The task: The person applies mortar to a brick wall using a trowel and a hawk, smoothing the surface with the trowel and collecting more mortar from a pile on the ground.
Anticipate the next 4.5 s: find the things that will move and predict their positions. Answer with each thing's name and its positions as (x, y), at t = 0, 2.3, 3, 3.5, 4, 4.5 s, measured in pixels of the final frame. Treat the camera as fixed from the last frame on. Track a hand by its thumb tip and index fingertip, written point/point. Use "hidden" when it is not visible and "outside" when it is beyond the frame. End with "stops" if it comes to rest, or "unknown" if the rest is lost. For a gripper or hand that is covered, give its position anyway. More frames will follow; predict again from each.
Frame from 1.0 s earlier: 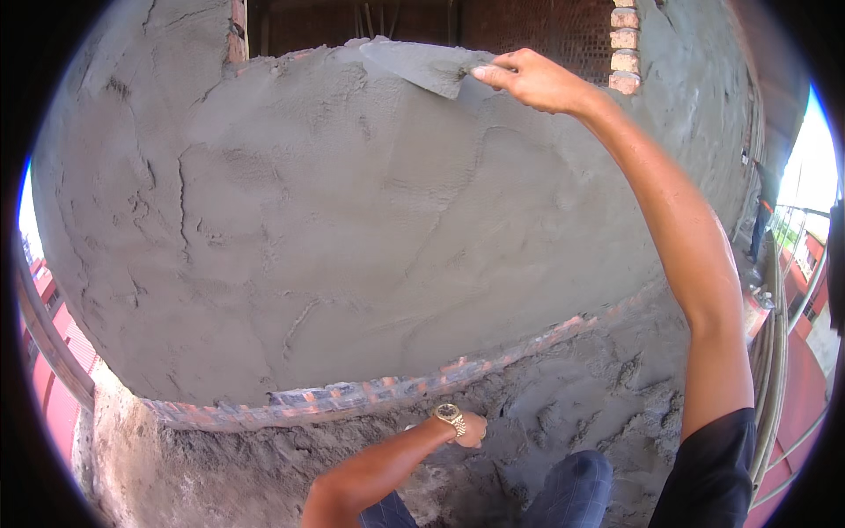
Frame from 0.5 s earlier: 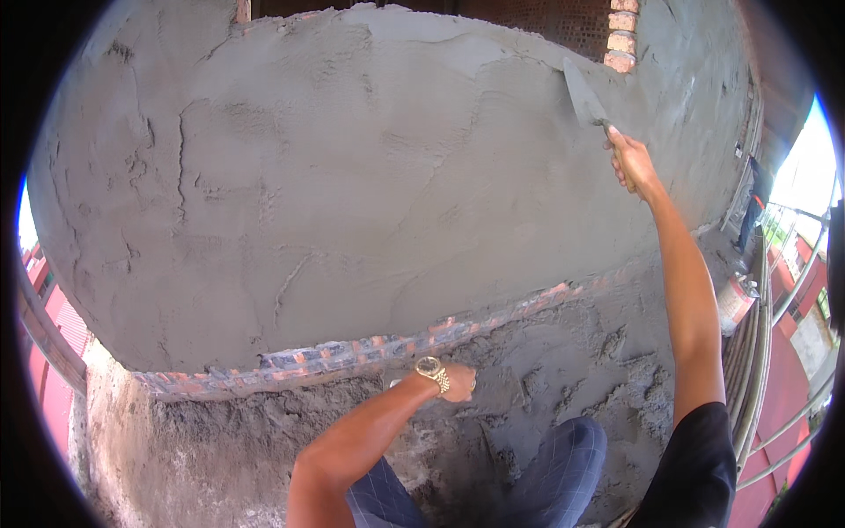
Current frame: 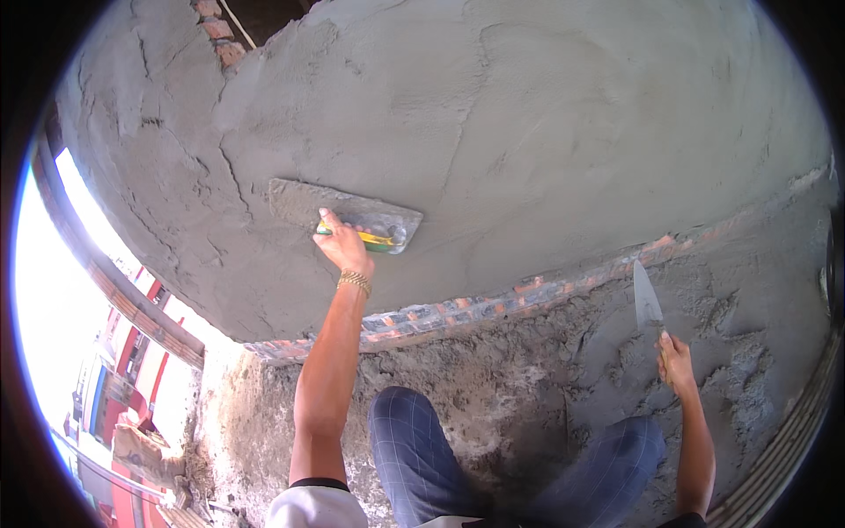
pointed steel trowel: (647, 301) (693, 355) (660, 328) (623, 369) (587, 363) (427, 314)
rectangular plastering float with yellow-green handle: (347, 218) hidden (565, 361) (532, 394) (568, 377) (446, 356)
left hand: (329, 206)/(339, 223) (689, 185)/(681, 185) (571, 337)/(563, 353) (541, 372)/(537, 395) (547, 362)/(568, 366) (429, 351)/(442, 338)
right hand: (668, 332)/(661, 349) (692, 393)/(686, 399) (659, 348)/(666, 348) (639, 400)/(646, 396) (590, 391)/(599, 388) (471, 338)/(477, 319)

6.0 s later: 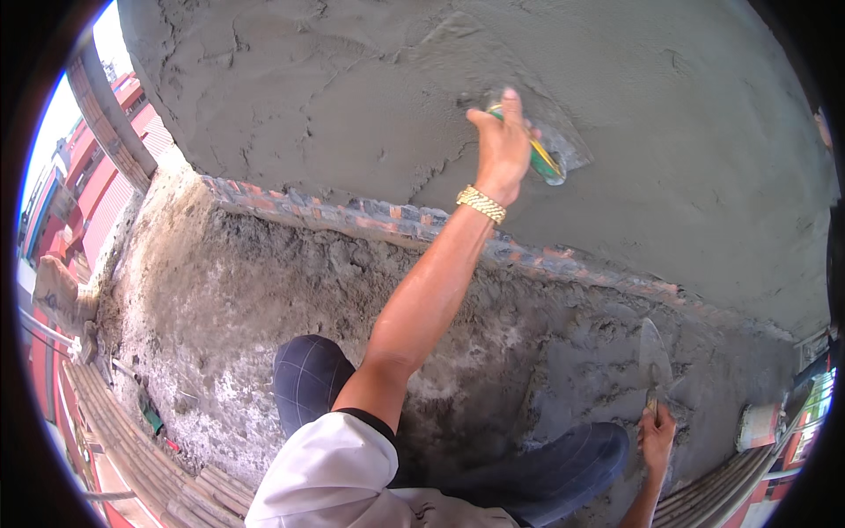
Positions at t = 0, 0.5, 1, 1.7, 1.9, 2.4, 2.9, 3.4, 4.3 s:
pointed steel trowel: (654, 359) (642, 382) (614, 382) (612, 404) (616, 407) (613, 375) (645, 432) (624, 431) (622, 331)
rectangular plastering float with yellow-green handle: (512, 106) (466, 249) (400, 186) (542, 145) (617, 195) (615, 408) outside (579, 490) (612, 356)
left hand: (517, 93)/(511, 114) (444, 232)/(454, 237) (374, 180)/(383, 187) (561, 148)/(544, 164) (627, 221)/(605, 209) (606, 407)/(594, 411) (628, 438)/(614, 426) (611, 428)/(608, 410) (607, 352)/(586, 324)
right hand: (649, 410)/(645, 417) (635, 425)/(628, 435) (612, 432)/(612, 431) (605, 459)/(604, 455) (603, 456)/(599, 454) (607, 422)/(612, 415) (581, 519)/(570, 518) (569, 487)/(562, 493) (609, 380)/(615, 366)

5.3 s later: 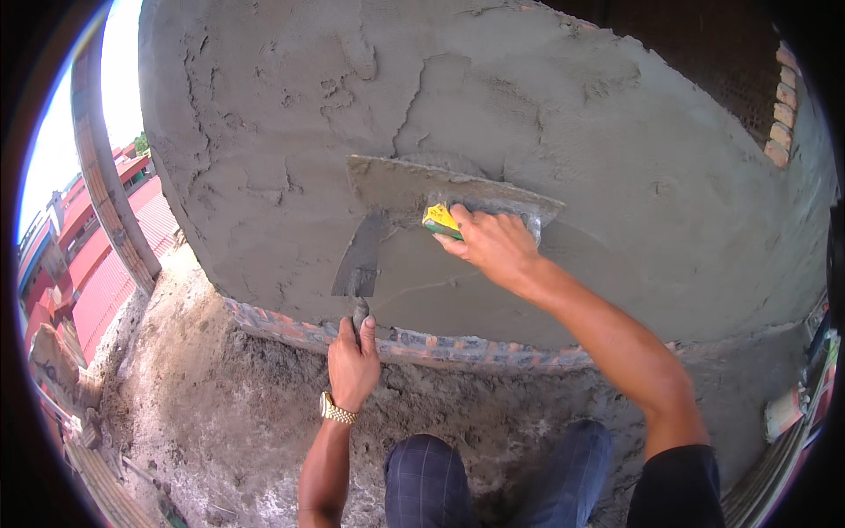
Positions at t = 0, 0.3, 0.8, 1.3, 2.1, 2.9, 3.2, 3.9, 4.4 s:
pointed steel trowel: (360, 261) (352, 241) (382, 113) (487, 82) (419, 68) (407, 342) (390, 377) (408, 397) (422, 399)
rectangular plastering float with yellow-green handle: (454, 198) (453, 182) (521, 64) (609, 84) (691, 242) (702, 170) (598, 138) (498, 276) (599, 144)
left hand: (372, 318)/(361, 336) (365, 295)/(356, 316) (387, 183)/(361, 215) (469, 140)/(422, 169) (386, 111)/(365, 162) (392, 377)/(397, 401) (381, 406)/(387, 427) (400, 425)/(406, 442) (406, 428)/(409, 440)
right hand: (445, 242)/(465, 219) (439, 226)/(462, 203) (494, 90)/(516, 90) (609, 89)/(636, 118) (688, 259)/(682, 274) (716, 161)/(704, 190) (610, 132)/(592, 164) (492, 309)/(512, 285) (606, 171)/(618, 163)

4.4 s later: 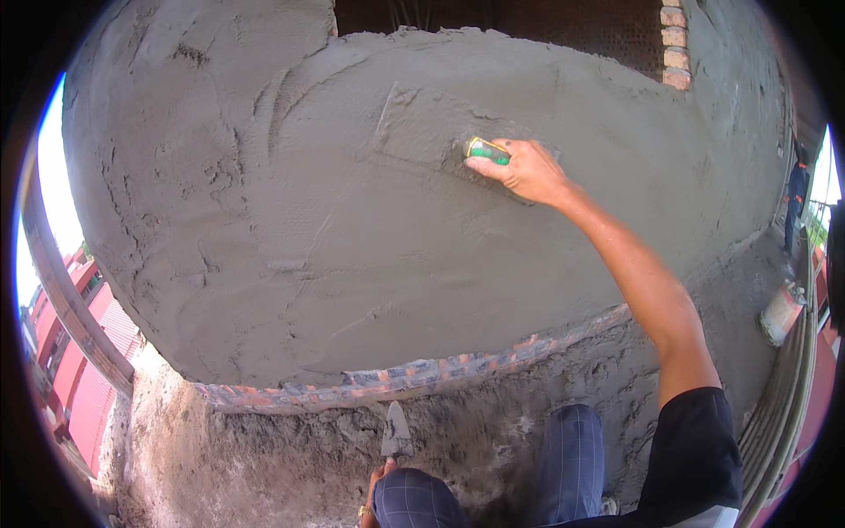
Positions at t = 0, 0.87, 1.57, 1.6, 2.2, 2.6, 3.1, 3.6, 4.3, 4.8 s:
pointed steel trowel: (395, 433) (405, 453) (483, 403) (496, 391) (590, 409) (626, 443) (631, 435) (665, 426) (532, 416) (537, 414)
rectangular plastering float with yellow-green handle: (462, 143) (486, 311) (645, 420) (648, 418) (696, 486) (678, 470) (710, 450) (669, 438) (673, 279) (676, 248)
left hand: (389, 464)/(398, 475) (384, 486)/(390, 496) (469, 414)/(450, 416) (482, 406)/(461, 405) (587, 426)/(567, 427) (616, 457)/(597, 456) (625, 447)/(605, 448) (652, 436)/(634, 432) (528, 431)/(510, 434) (532, 432)/(517, 433)
right hand: (472, 166)/(491, 153) (470, 342)/(490, 330) (626, 442)/(626, 456) (629, 442)/(626, 459) (664, 494)/(663, 504) (640, 483)/(640, 491) (692, 469)/(688, 478) (654, 453)/(640, 439) (652, 278)/(643, 284) (651, 235)/(644, 249)

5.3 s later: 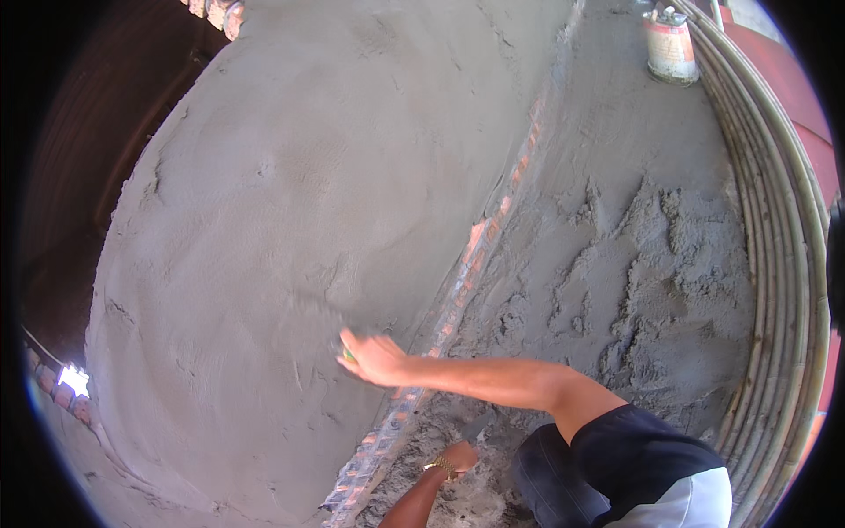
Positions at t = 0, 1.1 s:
pointed steel trowel: (475, 428) (629, 349)
rectangular plastering float with yellow-green handle: (337, 333) (501, 475)
left hand: (479, 452)/(463, 469) (508, 379)/(506, 384)
right hand: (347, 359)/(358, 346) (641, 387)/(648, 381)

